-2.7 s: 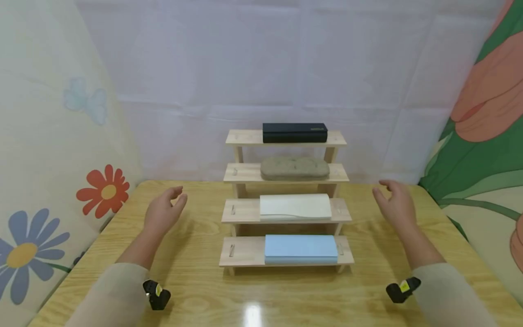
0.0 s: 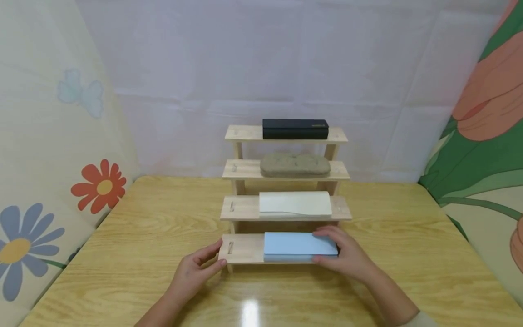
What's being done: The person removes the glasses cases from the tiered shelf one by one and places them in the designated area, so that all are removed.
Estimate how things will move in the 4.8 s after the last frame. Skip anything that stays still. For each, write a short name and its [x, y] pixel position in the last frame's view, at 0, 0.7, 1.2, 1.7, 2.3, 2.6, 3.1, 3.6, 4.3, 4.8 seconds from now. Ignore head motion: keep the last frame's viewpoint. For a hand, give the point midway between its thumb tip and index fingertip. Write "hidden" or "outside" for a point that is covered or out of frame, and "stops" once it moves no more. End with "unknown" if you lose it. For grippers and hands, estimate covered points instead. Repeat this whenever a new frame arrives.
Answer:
light blue glasses case: [301, 246] [300, 247] [302, 245] [312, 243] [346, 222] [359, 216] [377, 210] [391, 209] [396, 218] [395, 225]
right hand: [295, 245] [290, 247] [291, 246] [304, 242] [337, 222] [349, 218] [366, 212] [379, 211] [385, 221] [384, 227]

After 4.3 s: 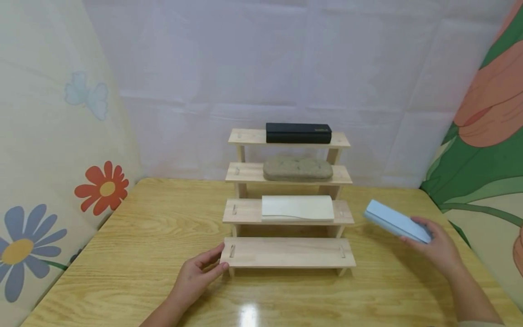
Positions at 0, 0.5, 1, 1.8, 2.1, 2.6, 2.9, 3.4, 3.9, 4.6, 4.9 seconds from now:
right hand: [387, 225] [386, 232] [383, 233] [382, 235] [388, 239] [391, 235] [391, 230] [389, 223] [388, 220] [387, 212] [380, 209]

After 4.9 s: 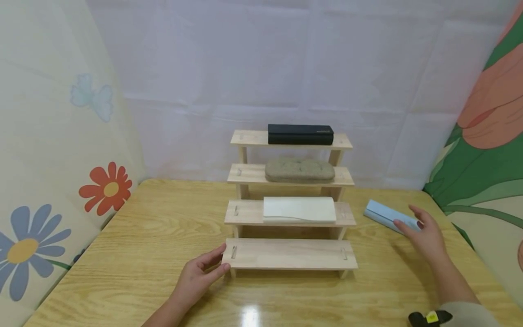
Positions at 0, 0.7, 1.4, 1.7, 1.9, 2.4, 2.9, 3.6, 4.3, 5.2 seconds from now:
white glasses case: [299, 210] [299, 210] [299, 210] [299, 210] [299, 210] [299, 210] [300, 210] [300, 210] [307, 210] [332, 212]
right hand: [382, 210] [362, 204] [340, 204] [329, 205] [322, 206] [307, 207] [295, 207] [288, 208] [294, 207] [321, 211]

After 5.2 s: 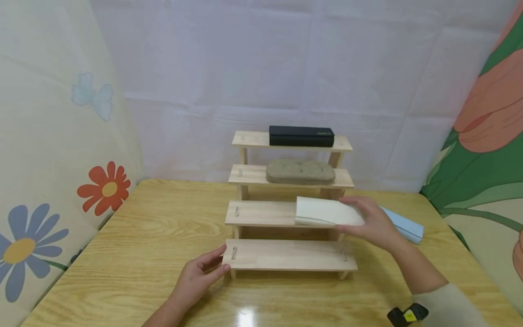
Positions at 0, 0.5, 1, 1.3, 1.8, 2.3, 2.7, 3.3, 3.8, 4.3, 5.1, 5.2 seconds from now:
white glasses case: [332, 213] [348, 212] [364, 215] [374, 214] [391, 215] [398, 221] [395, 226] [391, 233] stops
right hand: [321, 212] [337, 212] [352, 216] [362, 215] [378, 216] [386, 223] [383, 229] [378, 234] [376, 235] [375, 237] [374, 240] [377, 241]

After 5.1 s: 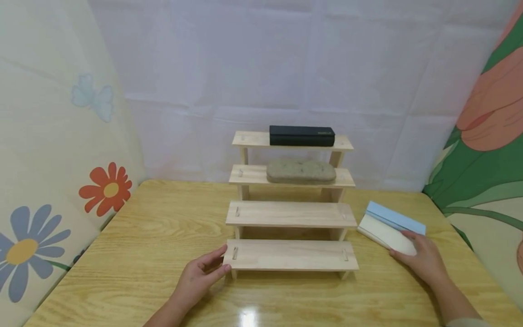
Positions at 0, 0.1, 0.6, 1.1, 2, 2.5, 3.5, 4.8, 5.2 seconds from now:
white glasses case: [390, 235] [390, 235] [393, 236] [395, 234] [397, 228] stops
right hand: [376, 239] [378, 240] [389, 243] [393, 238] [400, 229] [398, 226] [377, 200] [334, 174] [319, 172]

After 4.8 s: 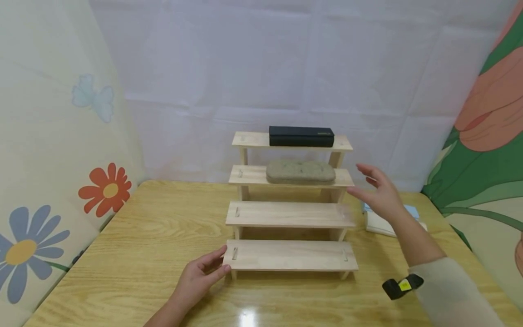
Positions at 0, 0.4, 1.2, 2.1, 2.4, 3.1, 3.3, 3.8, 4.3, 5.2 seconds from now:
gray-brown oval glasses case: [301, 172] [301, 172] [301, 171] [301, 171] [303, 171] [321, 175] [330, 175] [350, 177] [367, 181] [402, 199]
right hand: [334, 174] [318, 172] [295, 169] [289, 170] [290, 169] [309, 173] [318, 174] [337, 175] [354, 180] [390, 199]

